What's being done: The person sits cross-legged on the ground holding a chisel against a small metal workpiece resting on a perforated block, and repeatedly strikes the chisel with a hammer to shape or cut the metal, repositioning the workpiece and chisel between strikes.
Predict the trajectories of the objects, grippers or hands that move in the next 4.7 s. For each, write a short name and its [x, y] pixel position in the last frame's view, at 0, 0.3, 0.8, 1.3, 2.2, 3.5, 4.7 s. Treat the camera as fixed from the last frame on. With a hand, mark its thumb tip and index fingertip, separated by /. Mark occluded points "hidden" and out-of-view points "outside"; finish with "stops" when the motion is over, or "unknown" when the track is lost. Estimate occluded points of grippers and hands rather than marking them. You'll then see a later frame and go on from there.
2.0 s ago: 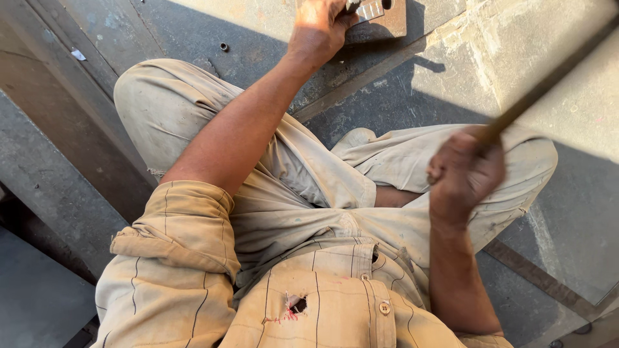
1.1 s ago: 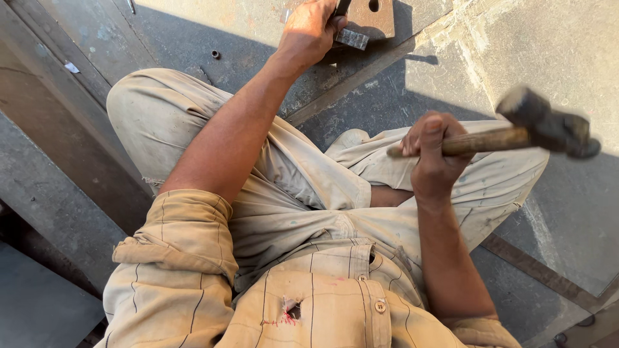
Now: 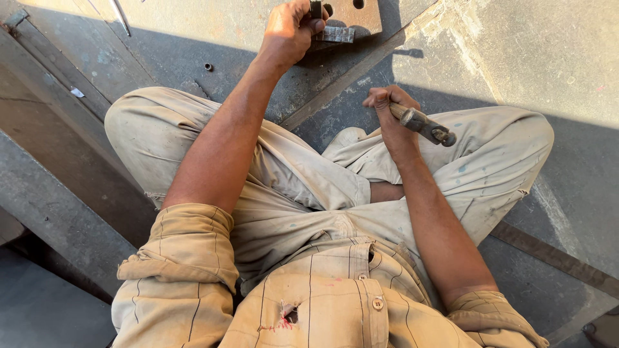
ball-peen hammer with wooden handle: [408, 116] [436, 86] [527, 120] [394, 76] [367, 56] [400, 92] [367, 103]
short steel chisel: [315, 10] [318, 9] [324, 18] [317, 4] [329, 17] [323, 13] hidden
right hand: [377, 94]/[372, 104] [393, 95]/[395, 112] [431, 103]/[426, 96] [383, 114]/[388, 128] [376, 99]/[383, 108] [389, 129]/[389, 142] [368, 130]/[369, 143]

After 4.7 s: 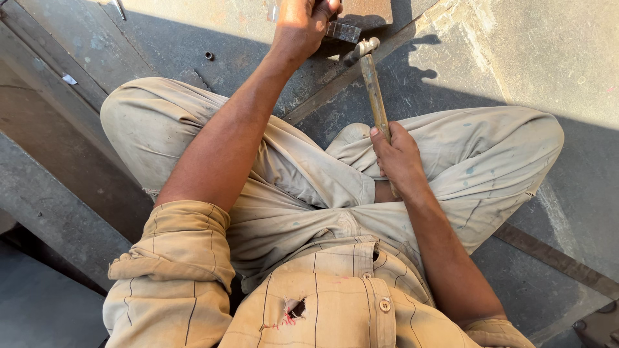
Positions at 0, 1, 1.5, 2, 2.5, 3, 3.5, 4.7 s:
ball-peen hammer with wooden handle: [374, 97] [416, 70] [574, 183] [405, 76] [445, 66] [381, 55] [409, 79] [384, 56]
short steel chisel: hidden [331, 6] [340, 4] outside [336, 2] [343, 9] hidden [345, 4]
left hand: [334, 3]/[336, 5] [336, 12]/[340, 10] [341, 15]/[336, 6] [338, 7]/[336, 6] [340, 12]/[338, 10] [346, 15]/[339, 12] [335, 3]/[340, 4] [349, 14]/[342, 9]
right hand: [374, 125]/[374, 138] [399, 114]/[396, 122] [513, 169]/[513, 137] [393, 119]/[394, 131] [422, 124]/[419, 132] [381, 108]/[390, 115] [394, 123]/[395, 136] [386, 104]/[392, 112]

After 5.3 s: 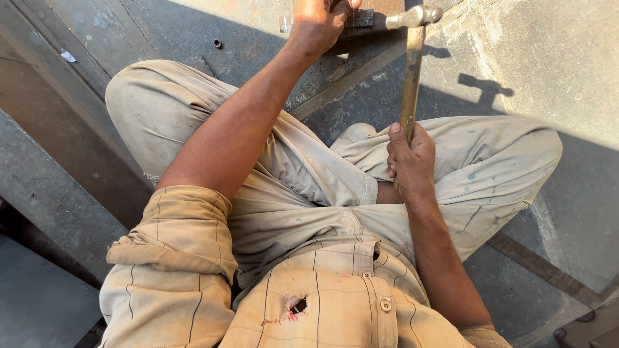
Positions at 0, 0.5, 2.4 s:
ball-peen hammer with wooden handle: [411, 79] [433, 74] [517, 77]
left hand: [355, 1]/outside [354, 14]/[356, 17] unknown
right hand: [395, 124]/[394, 139] [409, 122]/[406, 136] [460, 134]/[450, 137]

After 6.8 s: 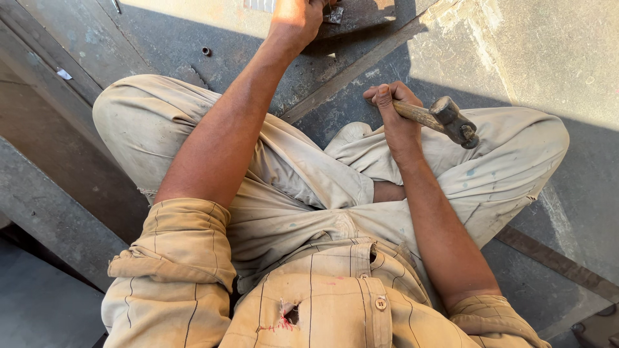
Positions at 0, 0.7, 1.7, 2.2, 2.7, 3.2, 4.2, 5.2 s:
ball-peen hammer with wooden handle: [422, 116] [417, 113] [431, 46] [427, 39] [403, 63] [443, 55] [410, 61] [393, 51]
left hand: outside outside [339, 1]/outside [338, 4]/outside outside outside outside [344, 3]/outside
right hand: [380, 86]/[373, 101] [377, 86]/[371, 100] [402, 88]/[400, 96] [393, 73]/[395, 85] [390, 106]/[391, 120] [415, 112]/[412, 119] [397, 109]/[395, 123] [390, 100]/[401, 104]

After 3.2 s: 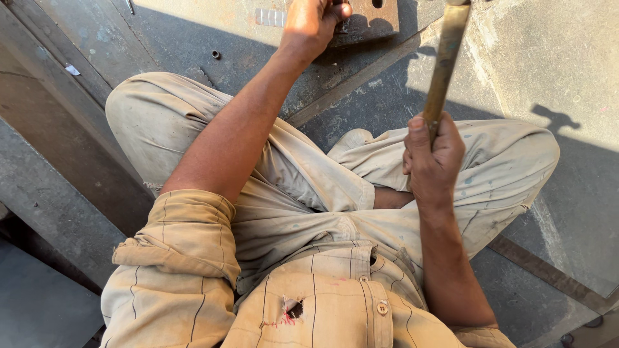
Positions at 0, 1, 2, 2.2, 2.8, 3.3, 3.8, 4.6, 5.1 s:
ball-peen hammer with wooden handle: [444, 68] [412, 73] [396, 63] [420, 58] [422, 70] [547, 169] [412, 74] [410, 80] [423, 65]
short steel chisel: hidden hidden [351, 7] outside outside [354, 8] [356, 3] [334, 116] [334, 116]
scored flat metal strip: [277, 18] [277, 18] [277, 18] [277, 18] [277, 18] [277, 18] [277, 18] [318, 35] [320, 20]
left hand: [348, 8]/[346, 7] [346, 3]/[344, 10] [350, 17]/[348, 8] [344, 8]/outside [344, 10]/[342, 9] [352, 16]/[347, 11] [357, 24]/[353, 13] [284, 14]/outside [281, 16]/[284, 13]
right hand: [417, 120]/[413, 127] [398, 117]/[396, 131] [392, 108]/[403, 113] [399, 113]/[402, 125] [402, 117]/[400, 127] [457, 148]/[457, 137] [402, 106]/[395, 120] [404, 98]/[395, 112] [408, 101]/[398, 114]

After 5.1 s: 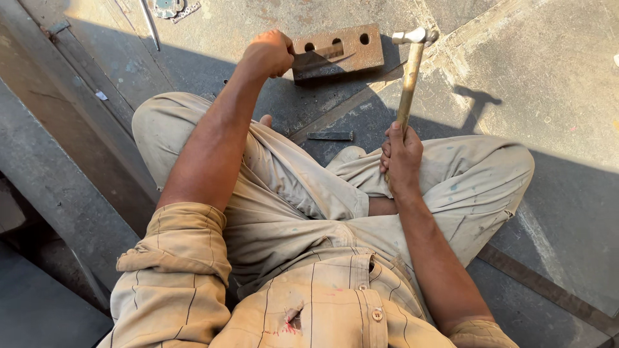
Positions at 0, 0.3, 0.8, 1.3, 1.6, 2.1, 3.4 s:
ball-peen hammer with wooden handle: [407, 92] [397, 89] [378, 82] [376, 86] [363, 88] [350, 94] [348, 92]
scored flat metal strip: [317, 56] [313, 62] [318, 65] [319, 64] [318, 65] [308, 66] [312, 65]
left hand: [284, 56]/[287, 53] [292, 64]/[279, 62] [294, 66]/[284, 65] [303, 66]/[290, 78] [304, 61]/[291, 73] [293, 63]/[283, 73] [306, 63]/[299, 73]
right hand: [396, 123]/[388, 135] [383, 125]/[387, 135] [370, 119]/[377, 136] [365, 124]/[372, 136] [360, 126]/[367, 140] [352, 125]/[364, 142] [351, 125]/[362, 139]

